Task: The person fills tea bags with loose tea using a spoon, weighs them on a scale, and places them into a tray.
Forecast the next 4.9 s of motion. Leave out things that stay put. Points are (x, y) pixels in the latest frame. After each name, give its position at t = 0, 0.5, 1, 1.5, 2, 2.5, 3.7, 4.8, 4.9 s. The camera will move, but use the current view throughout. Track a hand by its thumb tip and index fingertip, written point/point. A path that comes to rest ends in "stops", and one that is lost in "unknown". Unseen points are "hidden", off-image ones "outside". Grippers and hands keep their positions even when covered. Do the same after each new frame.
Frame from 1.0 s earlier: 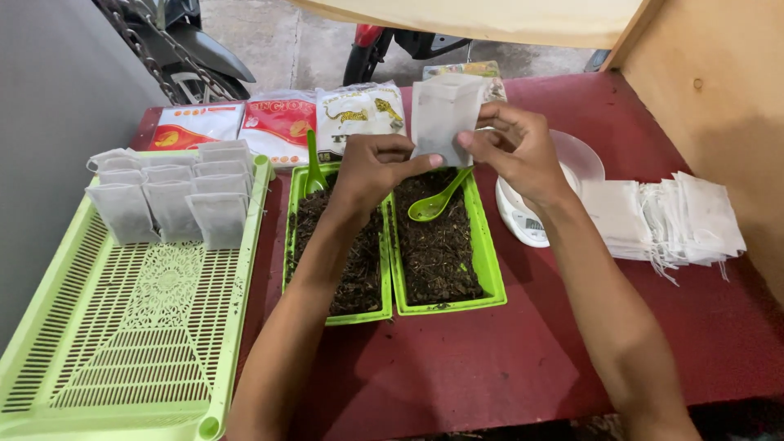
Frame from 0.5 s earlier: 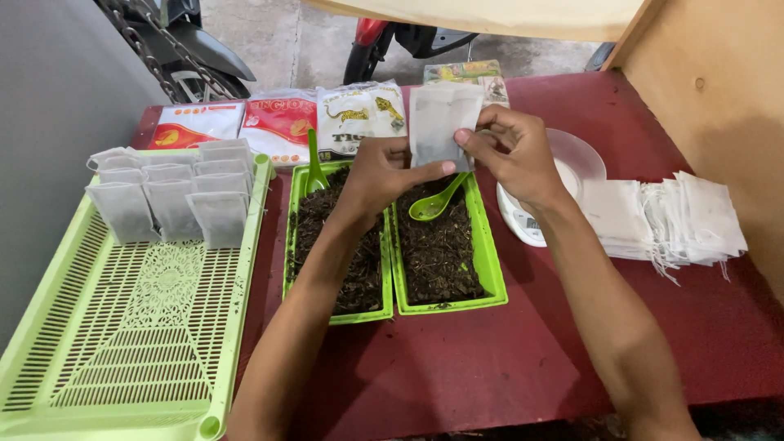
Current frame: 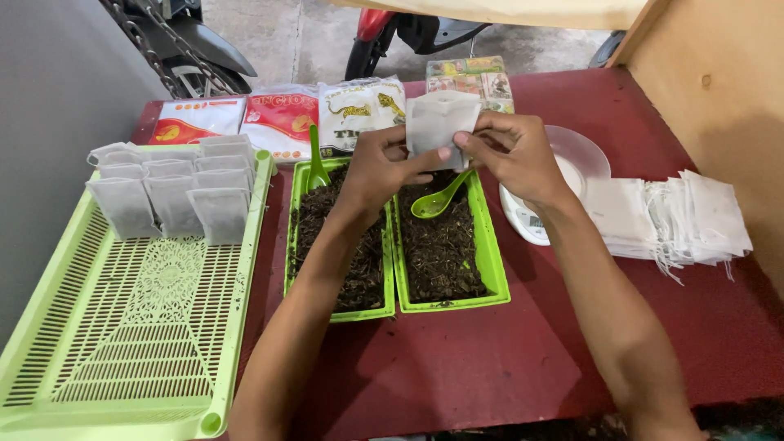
white filled tea bag: (440, 130) (443, 134) (444, 138) (440, 136) (450, 136) (457, 128) (441, 146) (541, 118) (554, 125)
left hand: (450, 153)/(437, 129) (454, 158)/(438, 136) (441, 137)/(434, 132) (437, 141)/(432, 137) (429, 127)/(429, 126) (443, 146)/(439, 140) (443, 152)/(435, 124) (515, 126)/(511, 119) (528, 126)/(524, 120)
right hand: (453, 132)/(457, 137) (452, 142)/(448, 131) (452, 156)/(454, 141) (456, 146)/(455, 151) (473, 121)/(479, 135) (483, 106)/(485, 126) (459, 136)/(461, 148) (562, 113)/(561, 123) (575, 117)/(575, 128)

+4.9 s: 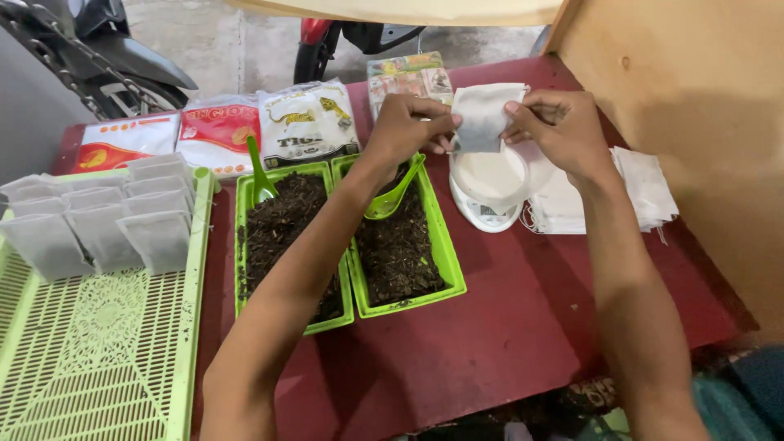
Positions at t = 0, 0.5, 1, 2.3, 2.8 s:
white filled tea bag: (485, 116) (511, 139) (503, 154) (493, 154) (491, 155)
left hand: (460, 120)/(457, 114) (486, 140)/(482, 137) (481, 150)/(481, 150) (484, 167)/(489, 156) (486, 169)/(482, 152)
right hand: (503, 108)/(505, 117) (534, 137)/(541, 138) (525, 148)/(527, 153) (509, 170)/(506, 156) (504, 170)/(502, 157)

